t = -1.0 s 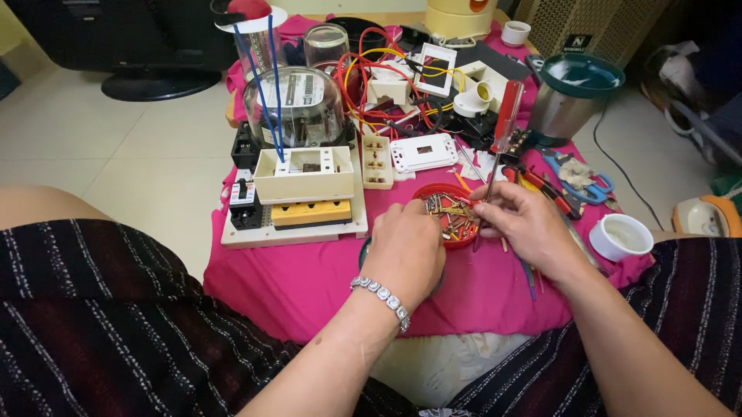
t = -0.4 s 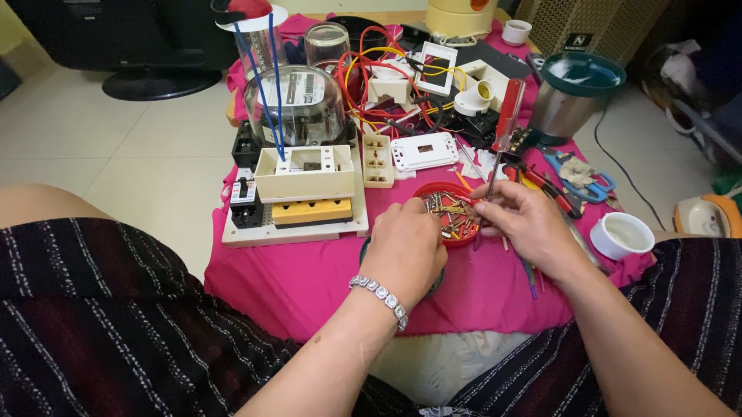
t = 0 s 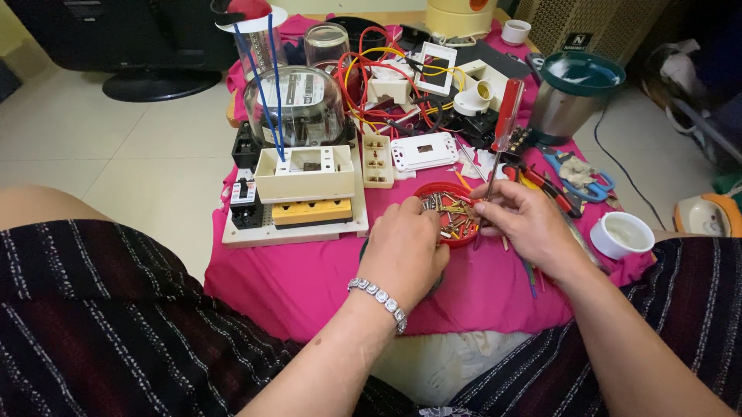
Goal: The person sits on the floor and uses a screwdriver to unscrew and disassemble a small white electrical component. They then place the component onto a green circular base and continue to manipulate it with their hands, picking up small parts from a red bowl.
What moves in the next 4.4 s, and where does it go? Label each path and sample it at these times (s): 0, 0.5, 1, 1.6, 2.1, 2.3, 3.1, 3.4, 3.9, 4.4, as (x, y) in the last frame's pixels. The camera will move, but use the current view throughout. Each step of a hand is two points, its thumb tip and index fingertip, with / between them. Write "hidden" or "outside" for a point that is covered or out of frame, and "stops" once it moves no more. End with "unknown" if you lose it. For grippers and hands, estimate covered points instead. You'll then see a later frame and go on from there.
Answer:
red-handled screwdriver: (502, 140) (516, 133) (524, 119) (501, 131) (488, 146) (483, 148) (483, 144) (475, 145) (491, 145) (476, 142)
left hand: (439, 249)/(427, 237) (432, 246)/(428, 240) (439, 266)/(426, 224) (431, 263)/(425, 230) (444, 252)/(436, 245) (442, 246)/(435, 246) stops
right hand: (477, 206)/(475, 188) (485, 195)/(477, 175) (471, 193)/(464, 170) (457, 205)/(450, 181) (444, 213)/(456, 209) (442, 218)/(449, 211) (443, 221)/(443, 204) (444, 211)/(443, 209) (453, 210)/(448, 203) (449, 218)/(438, 203)

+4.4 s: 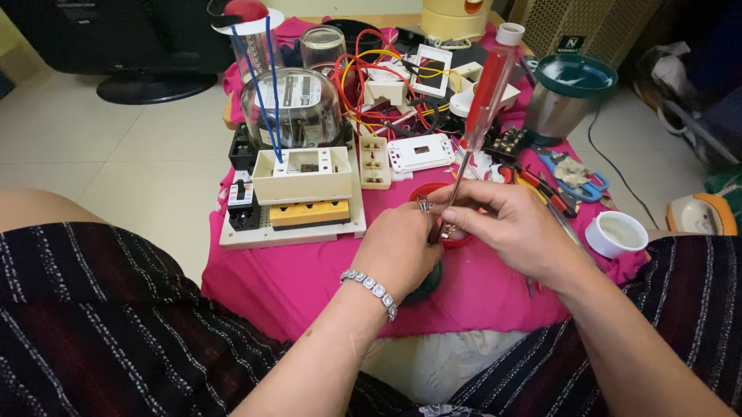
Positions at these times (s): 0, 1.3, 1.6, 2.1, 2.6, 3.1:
red-handled screwdriver: (472, 141) (460, 143) (435, 145) (446, 150) (466, 152) (470, 149)
right hand: (445, 217)/(435, 202) (437, 219)/(440, 201) (451, 167)/(430, 137) (448, 163)/(420, 140) (456, 165)/(446, 128) (452, 170)/(465, 136)

